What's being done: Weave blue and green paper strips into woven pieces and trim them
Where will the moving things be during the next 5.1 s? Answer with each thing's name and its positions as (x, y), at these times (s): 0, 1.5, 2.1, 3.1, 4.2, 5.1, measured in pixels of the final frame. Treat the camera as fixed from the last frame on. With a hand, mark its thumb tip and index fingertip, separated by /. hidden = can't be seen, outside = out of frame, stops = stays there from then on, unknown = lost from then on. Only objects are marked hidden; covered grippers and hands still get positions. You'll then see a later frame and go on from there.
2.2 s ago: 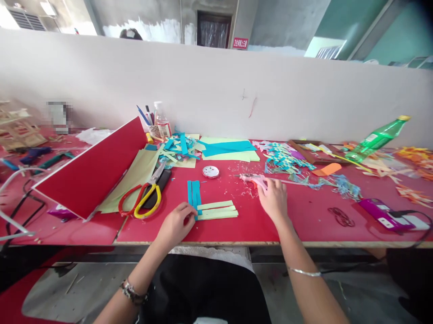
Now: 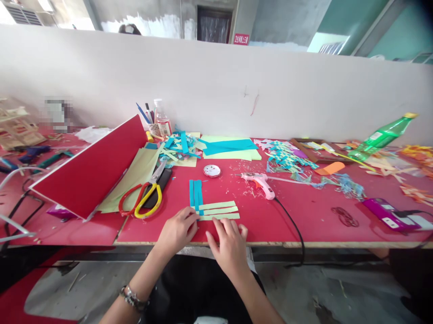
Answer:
pink hot glue gun: (261, 182) (261, 182) (261, 182) (261, 182) (236, 192) (229, 197)
left hand: (194, 221)/(200, 220) (199, 213)/(204, 206) (202, 211)/(202, 205) (197, 201)/(194, 209) (192, 200)/(190, 212) (193, 200)/(189, 212)
right hand: (210, 231)/(212, 219) (212, 207)/(207, 204) (213, 202)/(216, 210) (209, 207)/(209, 216) (236, 207)/(246, 194) (232, 211)/(240, 198)

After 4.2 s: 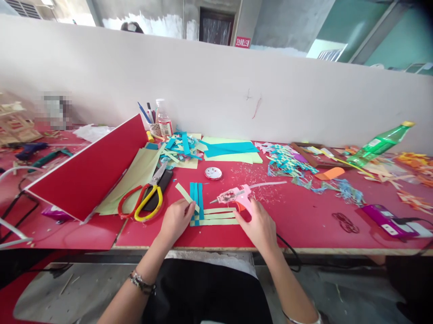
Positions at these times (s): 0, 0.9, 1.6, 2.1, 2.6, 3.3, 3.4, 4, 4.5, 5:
pink hot glue gun: (239, 195) (232, 200) (230, 202) (239, 203) (249, 203) (259, 203) (260, 203) (272, 185) (256, 187) (257, 188)
left hand: (194, 203)/(191, 215) (195, 203)/(191, 215) (195, 204)/(191, 215) (195, 204)/(189, 215) (195, 204)/(191, 215) (195, 203)/(191, 215) (195, 204)/(191, 215) (199, 206)/(195, 215) (194, 211)/(199, 210) (197, 216)/(201, 215)
right hand: (238, 211)/(248, 198) (235, 214)/(242, 201) (236, 215)/(239, 204) (246, 216)/(248, 206) (256, 216)/(258, 206) (268, 217)/(268, 207) (270, 218)/(270, 207) (270, 199)/(282, 189) (255, 197)/(252, 190) (217, 220)/(213, 212)

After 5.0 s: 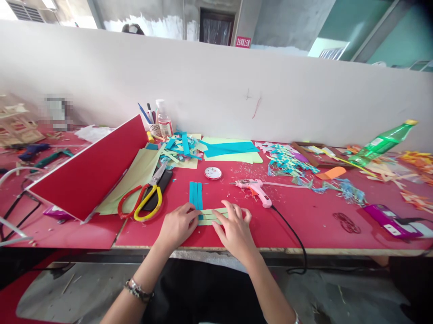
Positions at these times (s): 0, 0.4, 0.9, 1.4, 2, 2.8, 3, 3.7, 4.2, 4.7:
pink hot glue gun: (256, 188) (256, 188) (256, 188) (256, 188) (256, 188) (256, 188) (256, 188) (261, 182) stops
woven blue and green paper strip piece: (203, 210) (203, 210) (203, 210) (203, 210) (203, 211) (197, 208) (197, 207) (196, 205) (194, 207) (197, 202)
left hand: (196, 216)/(200, 215) (195, 216)/(199, 214) (195, 216)/(199, 214) (194, 216)/(199, 215) (197, 223)/(200, 206) (182, 207)/(194, 193) (183, 202)/(195, 191) (208, 185)/(215, 183) (214, 187)/(213, 187) (203, 180)/(202, 179)
right hand: (216, 220)/(212, 212) (217, 222)/(215, 213) (221, 220)/(219, 211) (225, 218)/(226, 209) (220, 227)/(217, 206) (227, 215)/(224, 197) (250, 200)/(248, 192) (267, 196)/(266, 191) (267, 196)/(267, 191) (269, 196)/(271, 191)

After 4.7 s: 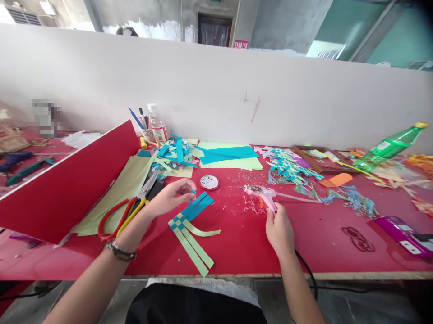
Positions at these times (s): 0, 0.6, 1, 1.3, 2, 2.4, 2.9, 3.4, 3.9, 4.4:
pink hot glue gun: (265, 194) (238, 185) (207, 193) (203, 197) (205, 197) (209, 194) (217, 191) (216, 191) (206, 195) (217, 189)
left hand: (195, 195)/(195, 194) (176, 226)/(175, 223) (172, 226)/(169, 229) (168, 228)/(169, 229) stops
right hand: (271, 210)/(273, 203) (237, 203)/(248, 189) (212, 208)/(218, 193) (210, 211)/(213, 195) (215, 207)/(214, 195) (220, 204)/(220, 193) (228, 199)/(227, 189) (227, 199)/(227, 189) (218, 203)/(216, 194) (228, 197)/(227, 187)

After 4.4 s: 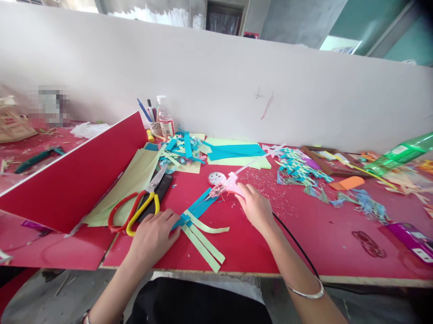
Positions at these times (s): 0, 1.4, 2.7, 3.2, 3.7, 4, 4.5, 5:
pink hot glue gun: (227, 186) (257, 179) (268, 187) stops
left hand: (178, 224)/(178, 222) (187, 221)/(191, 209) (184, 222)/(192, 215) (184, 222)/(192, 212) (184, 221)/(190, 209) stops
right hand: (238, 195)/(237, 185) (255, 188)/(264, 181) (218, 205)/(207, 206) (219, 208)/(206, 206) (216, 203)/(202, 203) (220, 200)/(207, 197) (217, 204)/(199, 203) (223, 197)/(207, 197)

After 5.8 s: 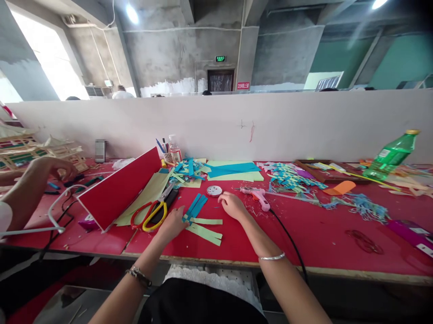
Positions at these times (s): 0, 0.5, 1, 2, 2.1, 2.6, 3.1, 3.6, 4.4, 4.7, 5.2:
woven blue and green paper strip piece: (194, 220) (190, 212) (182, 177) (195, 175) (194, 176) (196, 181) (199, 184) (199, 184) (178, 169) (184, 172) (195, 176)
left hand: (187, 222)/(187, 210) (186, 212)/(179, 215) (179, 177)/(176, 180) (195, 174)/(195, 175) (195, 175)/(194, 177) (195, 181)/(195, 182) (198, 184)/(196, 187) (198, 184)/(197, 187) (174, 168)/(175, 168) (179, 170)/(179, 169) (197, 182)/(198, 178)
right hand: (224, 200)/(218, 203) (227, 197)/(221, 200) (225, 195)/(220, 198) (211, 198)/(212, 210) (212, 197)/(211, 209) (216, 178)/(220, 165) (222, 177)/(225, 181) (225, 177)/(225, 179) (283, 171)/(283, 172) (270, 174)/(268, 169) (220, 184)/(222, 174)

